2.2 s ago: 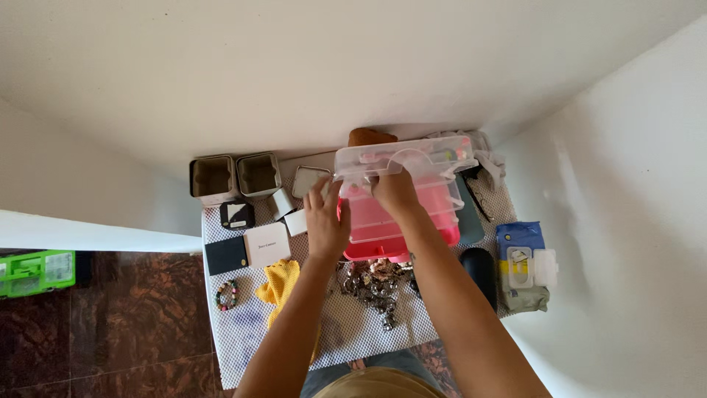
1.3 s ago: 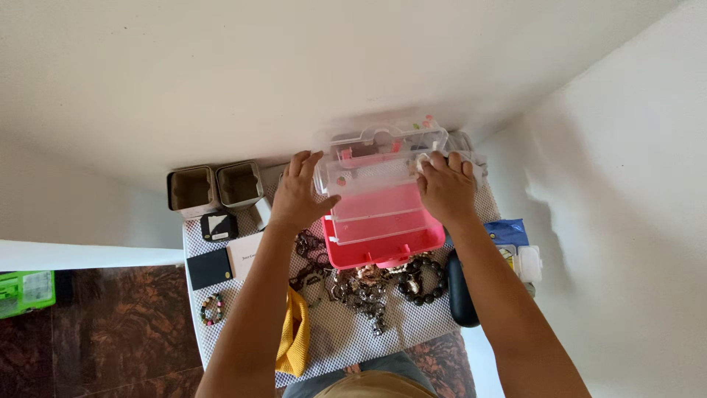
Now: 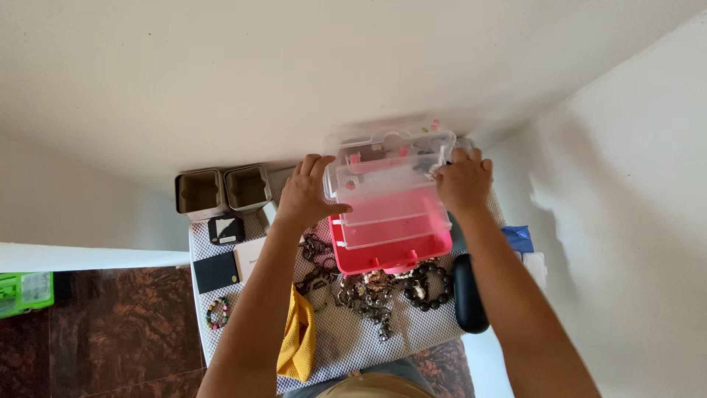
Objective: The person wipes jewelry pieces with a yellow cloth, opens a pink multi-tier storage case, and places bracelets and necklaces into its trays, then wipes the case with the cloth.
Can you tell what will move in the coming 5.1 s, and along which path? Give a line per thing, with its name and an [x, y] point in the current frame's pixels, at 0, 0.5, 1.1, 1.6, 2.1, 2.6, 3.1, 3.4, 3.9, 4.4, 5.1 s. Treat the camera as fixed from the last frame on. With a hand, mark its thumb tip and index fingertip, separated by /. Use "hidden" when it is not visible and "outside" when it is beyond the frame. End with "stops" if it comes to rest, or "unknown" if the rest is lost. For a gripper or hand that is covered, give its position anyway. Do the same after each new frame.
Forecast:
crumpled white wet wipe: [434, 172] [385, 180] [397, 195] [408, 207] [361, 205] [425, 222] [415, 195] [369, 197] [399, 175] [429, 166] [425, 169]
left hand: [348, 214]/[330, 158] [347, 213]/[329, 160] [347, 210]/[325, 161] [346, 208]/[324, 162] [345, 203]/[323, 159] [341, 196]/[322, 159] stops
right hand: [436, 177]/[440, 177] [388, 181]/[387, 179] [368, 200]/[367, 199] [408, 210]/[408, 207] [360, 207]/[367, 209] [433, 223]/[429, 214] [451, 209]/[419, 184] [407, 197]/[373, 179] [439, 188]/[406, 162] [446, 181]/[436, 160] [441, 178]/[431, 164]

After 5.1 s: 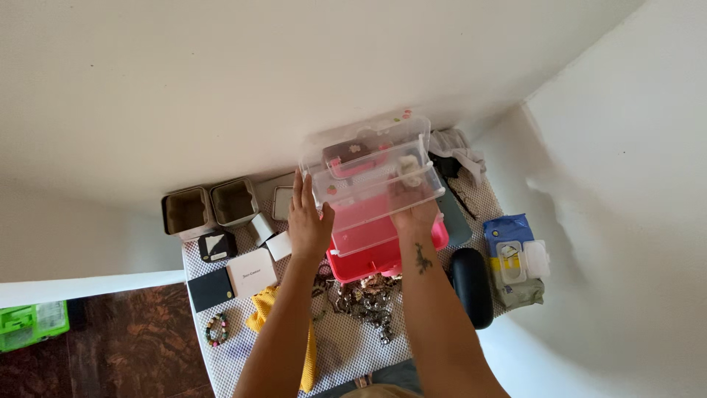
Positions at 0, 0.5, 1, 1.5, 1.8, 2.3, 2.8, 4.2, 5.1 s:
crumpled white wet wipe: [409, 169] [344, 218] [412, 189] [411, 147] [394, 136] [387, 151] [315, 168] [419, 216] [337, 245]
left hand: [325, 205]/[305, 175] [324, 206]/[304, 178] [322, 208]/[302, 180] [323, 208]/[304, 177] [325, 207]/[304, 177] [328, 206]/[306, 176] [329, 206]/[304, 175] [336, 259]/[320, 246] [338, 259]/[327, 243]
right hand: [425, 177]/[414, 163] [380, 215]/[350, 206] [408, 199]/[406, 194] [409, 157]/[408, 154] [399, 143]/[396, 138] [390, 146]/[391, 149] [317, 161]/[319, 172] [425, 226]/[424, 220] [345, 264]/[340, 244]

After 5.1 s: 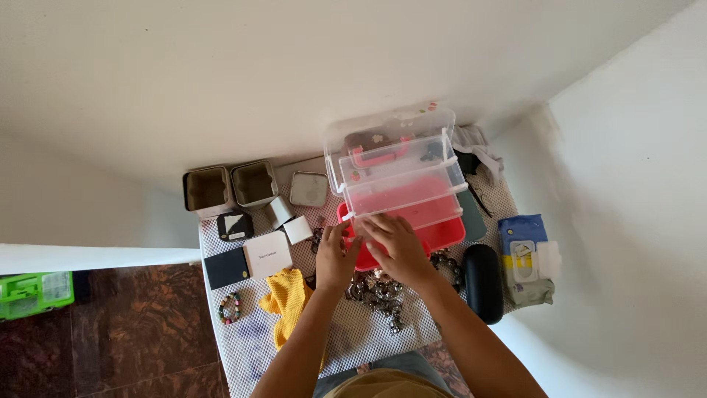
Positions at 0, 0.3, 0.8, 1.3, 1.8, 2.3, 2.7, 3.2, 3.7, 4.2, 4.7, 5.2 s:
crumpled white wet wipe: [359, 224] [358, 223] [365, 194] [433, 181] [358, 208] [436, 180] [440, 199] [434, 206] [454, 168] [453, 171] [451, 149] [457, 135]
left hand: [357, 240]/[347, 224] [358, 238]/[349, 221] [357, 236]/[348, 219] [357, 236]/[347, 220] [352, 238]/[345, 218] [357, 235]/[348, 220] [356, 234]/[347, 220] [357, 235]/[348, 222] [426, 210]/[425, 189] [424, 204]/[435, 187] stops
right hand: [367, 243]/[362, 224] [365, 245]/[359, 226] [361, 207]/[363, 186] [412, 194]/[427, 172] [354, 233]/[359, 213] [427, 198]/[434, 175] [436, 214]/[435, 201] [433, 204]/[437, 208] [465, 164]/[462, 159] [463, 167]/[458, 163] [455, 144]/[452, 142] [467, 134]/[462, 130]

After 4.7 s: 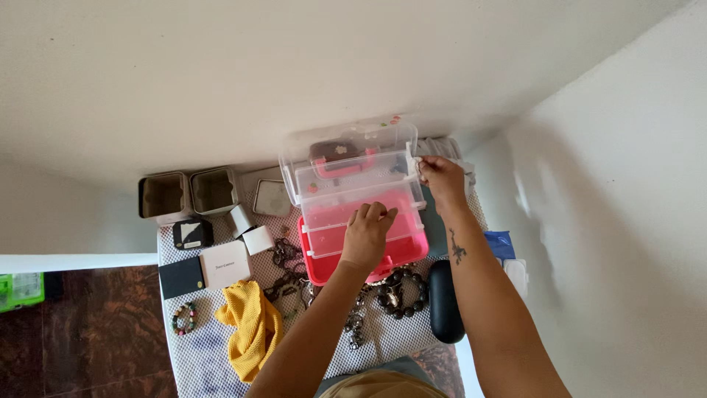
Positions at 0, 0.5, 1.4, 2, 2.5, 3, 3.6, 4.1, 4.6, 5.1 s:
crumpled white wet wipe: [418, 167] [422, 155] [300, 278] [277, 302] [266, 294] [276, 254] [294, 220] [283, 194] [280, 202] [297, 217]
left hand: [382, 227]/[395, 210] [381, 227]/[394, 207] [282, 265]/[286, 269] [258, 278]/[260, 278] [247, 281]/[248, 276] [268, 263]/[269, 251] [291, 221]/[288, 213] [283, 199]/[281, 190] [278, 205]/[277, 198] [297, 222]/[295, 212]
right hand: [422, 163]/[419, 160] [431, 155]/[427, 149] [321, 287]/[318, 272] [294, 299]/[294, 294] [280, 286]/[276, 284] [293, 255]/[284, 245] [292, 237]/[289, 220] stops

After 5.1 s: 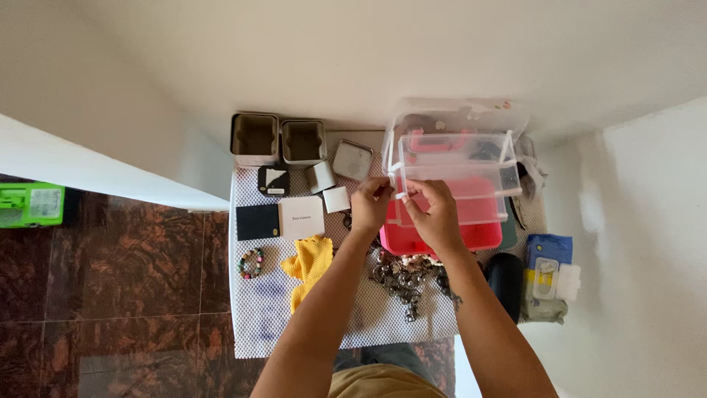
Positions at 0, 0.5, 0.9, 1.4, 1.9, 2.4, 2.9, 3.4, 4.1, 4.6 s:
crumpled white wet wipe: [391, 182] [389, 194] [392, 201] [392, 236] [395, 227] [430, 228] [499, 223] [479, 208] [413, 197] [477, 190]
left hand: [390, 187]/[389, 178] [385, 200]/[386, 194] [391, 214]/[392, 206] [391, 240]/[390, 236] [391, 229]/[397, 217] [398, 227]/[402, 217] [399, 228]/[403, 218] [404, 228]/[397, 207] [401, 230]/[399, 213] [403, 230]/[400, 218]
right hand: [402, 197]/[405, 181] [404, 196]/[406, 179] [405, 196]/[407, 179] [423, 222]/[425, 214] [400, 231]/[399, 229] [438, 224]/[436, 226] [500, 223]/[509, 223] [479, 210]/[477, 205] [408, 225]/[408, 202] [448, 205]/[470, 182]

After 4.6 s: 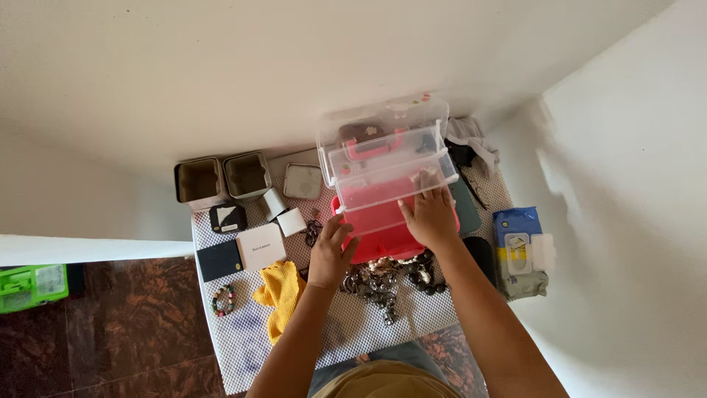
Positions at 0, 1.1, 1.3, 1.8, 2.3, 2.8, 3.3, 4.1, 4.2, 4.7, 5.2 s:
pink storage case with clear tiered trays: [390, 179] [387, 185] [385, 184] [387, 175] [401, 177] [407, 176] stops
crumpled white wet wipe: [425, 181] [366, 226] [366, 222] [447, 223] [436, 211] [417, 218] [407, 219] [431, 221] [432, 219] [440, 210] [419, 206]
left hand: [356, 240]/[350, 228] [354, 243]/[349, 228] [354, 243]/[349, 230] [389, 263]/[388, 250] [407, 259]/[405, 253] [409, 262]/[405, 252] [403, 266]/[407, 248] [399, 266]/[402, 250] [400, 265]/[402, 249] [401, 267]/[405, 252] [399, 271]/[407, 256]
right hand: [400, 202]/[418, 175] [373, 231]/[363, 225] [373, 237]/[363, 231] [453, 235]/[452, 226] [439, 229]/[434, 222] [413, 231]/[411, 229] [405, 231]/[405, 232] [425, 223]/[441, 231] [427, 225]/[439, 227] [425, 225]/[438, 222] [407, 217]/[412, 196]

